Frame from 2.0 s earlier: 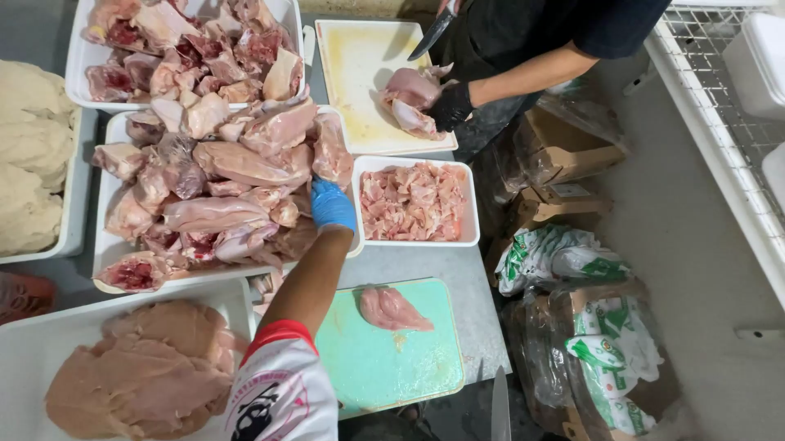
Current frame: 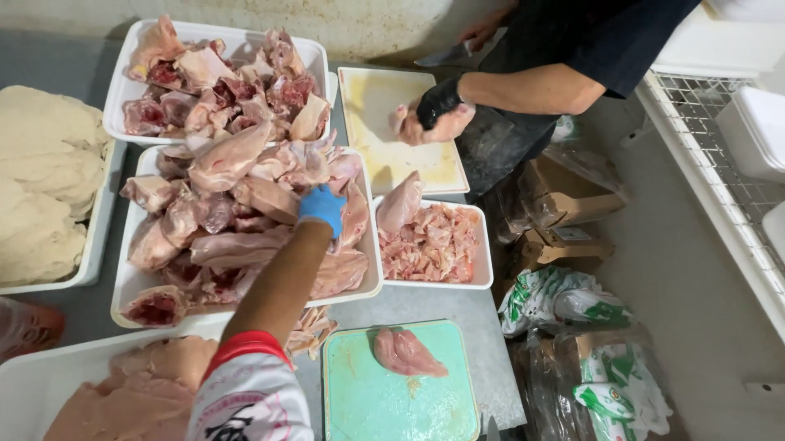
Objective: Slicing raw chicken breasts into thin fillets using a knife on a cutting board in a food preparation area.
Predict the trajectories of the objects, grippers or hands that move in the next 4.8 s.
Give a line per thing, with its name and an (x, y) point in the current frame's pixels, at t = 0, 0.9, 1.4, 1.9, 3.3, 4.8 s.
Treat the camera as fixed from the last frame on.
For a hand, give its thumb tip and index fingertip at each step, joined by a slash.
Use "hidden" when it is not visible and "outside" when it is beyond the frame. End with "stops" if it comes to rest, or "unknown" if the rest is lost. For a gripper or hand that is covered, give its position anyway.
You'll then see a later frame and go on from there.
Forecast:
smooth pink chicken breast: (405, 353) (405, 353) (405, 353) (405, 353) (405, 353) (438, 314)
thick chicken breast: hidden hidden hidden (380, 292) (357, 372) (354, 349)
left hand: (333, 206)/(341, 190) (319, 204)/(313, 186) (329, 185)/(327, 186) (359, 300)/(359, 273) (413, 372)/(420, 375) (434, 315)/(425, 314)

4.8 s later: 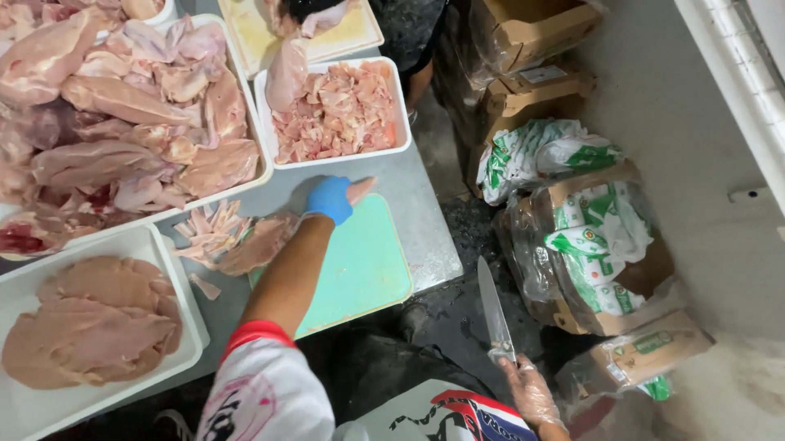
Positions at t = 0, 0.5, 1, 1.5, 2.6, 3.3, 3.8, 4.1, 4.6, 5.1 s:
large kitchen knife: (494, 318) (425, 306) (392, 313) (357, 297) (424, 298) (384, 293) (380, 295) (379, 312) (376, 334) (383, 353)
smooth pink chicken breast: (353, 192) (342, 266) (345, 273) (331, 280) (283, 280) stops
small tapered chicken piece: hidden hidden hidden hidden (365, 245) (371, 256) (374, 256) (374, 257) (372, 257) (358, 270)
left hand: (350, 195)/(345, 196) (331, 291)/(335, 258) (343, 294)/(348, 290) (332, 309)/(321, 289) (362, 271)/(371, 239) (377, 268)/(375, 238) (375, 268)/(375, 238) (375, 268)/(375, 239) (372, 265)/(373, 237) (361, 248)/(362, 247)
right hand: (502, 357)/(500, 357) (438, 343)/(441, 344) (394, 369)/(407, 357) (369, 337)/(385, 331) (414, 350)/(429, 340) (390, 328)/(381, 337) (388, 318)/(380, 326) (392, 333)/(382, 349) (391, 361)/(383, 371) (397, 388)/(395, 394)

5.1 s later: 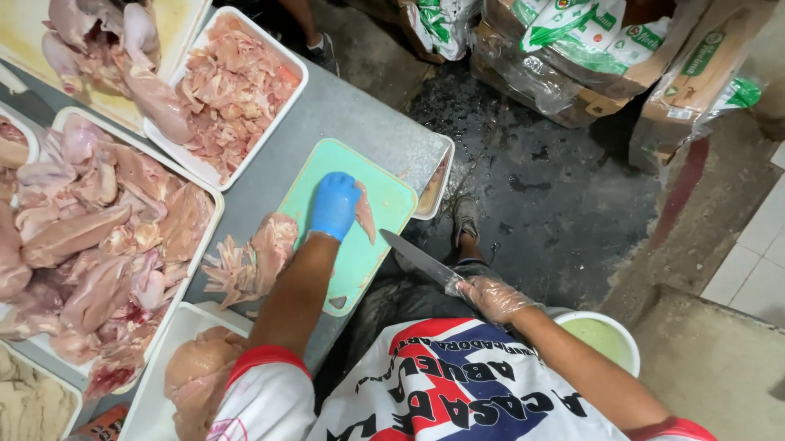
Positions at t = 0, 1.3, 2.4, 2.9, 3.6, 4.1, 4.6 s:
large kitchen knife: (426, 262) (384, 243) (394, 253) (434, 235) (419, 225) (398, 227) (385, 208)
smooth pink chicken breast: (303, 266) (303, 266) (303, 266) (303, 266) (339, 213) (347, 219) (366, 216)
small tapered chicken piece: (364, 213) (353, 208) (347, 205) (360, 175) (332, 166) stops
left hand: (355, 193)/(354, 192) (345, 211)/(341, 201) (334, 211)/(333, 203) (348, 171)/(338, 165) (367, 227)/(353, 200) (362, 242)/(344, 214) (385, 232)/(373, 201)
right hand: (454, 281)/(462, 286) (409, 262)/(415, 269) (425, 268)/(431, 276) (461, 264)/(462, 270) (451, 257)/(457, 260) (421, 248)/(431, 256) (408, 226)/(424, 248)

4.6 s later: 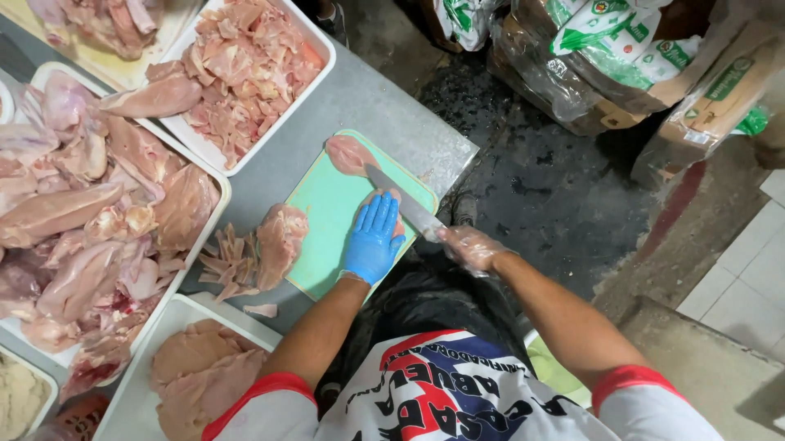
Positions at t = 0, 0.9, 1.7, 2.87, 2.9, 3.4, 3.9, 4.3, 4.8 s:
large kitchen knife: (411, 209) (408, 235) (411, 305) (460, 245) (458, 243) (450, 236) (441, 233) (429, 230) (422, 234)
smooth pink chicken breast: (386, 214) (386, 213) (392, 212) (380, 234) (380, 234) (380, 234) (390, 218) stops
thin chicken fillet: hidden hidden hidden (354, 236) (352, 234) (364, 171) (352, 154) stops
left hand: (405, 233)/(396, 200) (406, 231)/(400, 198) (397, 224)/(401, 194) (339, 237)/(343, 229) (341, 236)/(344, 229) (353, 161)/(354, 149) (407, 236)/(397, 202) stops
right hand: (436, 232)/(445, 254) (425, 241)/(442, 260) (438, 315)/(452, 319) (487, 272)/(486, 282) (486, 273)/(486, 282) (476, 265)/(478, 279) (469, 254)/(481, 290) (456, 244)/(468, 272) (442, 244)/(456, 265)

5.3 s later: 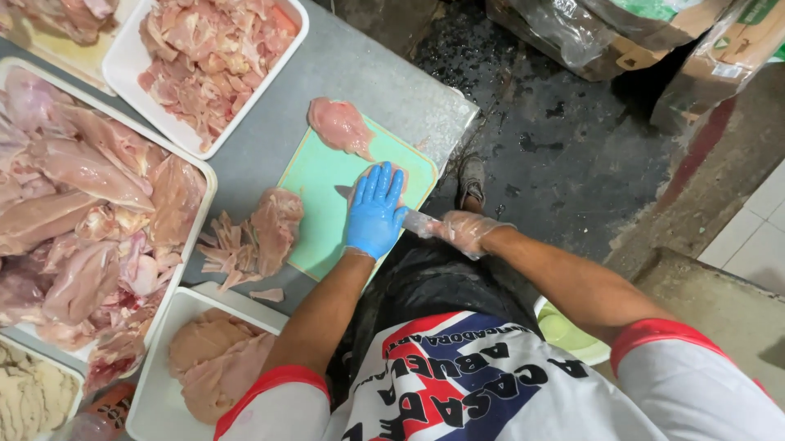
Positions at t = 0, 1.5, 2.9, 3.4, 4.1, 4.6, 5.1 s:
large kitchen knife: (410, 219) (456, 232) (409, 192) (404, 204) (407, 228) (406, 259) (422, 289)
smooth pink chicken breast: (379, 196) (369, 246) (381, 198) (377, 200) (381, 201) (380, 202) (387, 212)
thin chicken fillet: hidden (387, 205) (338, 126) stops
left hand: (406, 207)/(400, 173) (363, 220)/(368, 208) (404, 215)/(397, 180) stops
right hand: (425, 227)/(444, 241) (488, 259)/(497, 261) (428, 206)/(443, 231) (419, 214)/(443, 232) (422, 236)/(443, 250) (420, 265)/(440, 278) (449, 300)/(472, 302)

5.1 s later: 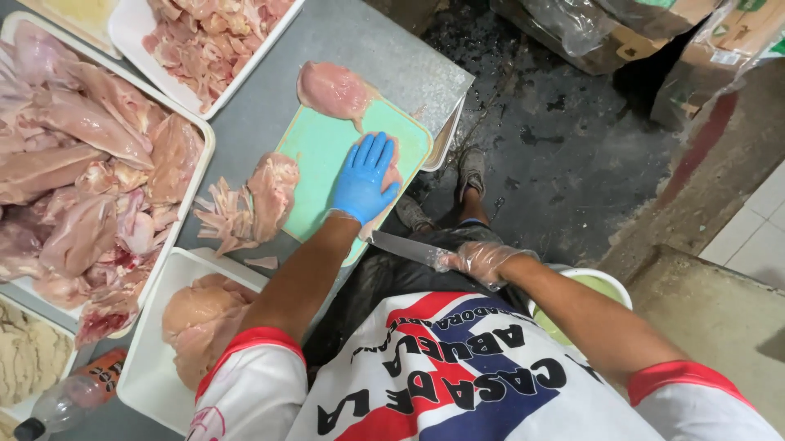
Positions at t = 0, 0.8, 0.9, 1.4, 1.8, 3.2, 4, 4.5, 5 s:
large kitchen knife: (412, 251) (398, 203) (398, 203) (381, 222) (385, 230) (509, 109) (564, 59) (529, 67) (503, 72)
smooth pink chicken breast: (380, 178) (371, 177) (371, 177) (371, 177) (371, 177) (393, 171) (384, 94) (378, 122) (204, 343)
thin chicken fillet: hidden (315, 201) (308, 207) (301, 220) (293, 222) (336, 91) (369, 79) (368, 118) (190, 348)
left hand: (397, 184)/(391, 143) (287, 188)/(279, 181) (274, 199)/(266, 191) (267, 220)/(273, 218) (278, 223)/(274, 219) (372, 158)/(389, 132) (348, 74)/(338, 53) (364, 127)/(337, 109) (226, 274)/(172, 290)
right hand: (438, 259)/(462, 267) (418, 232)/(434, 246) (421, 234)/(438, 246) (410, 245)/(434, 253) (411, 246)/(445, 252) (557, 112)/(574, 122) (612, 73)/(635, 102) unknown

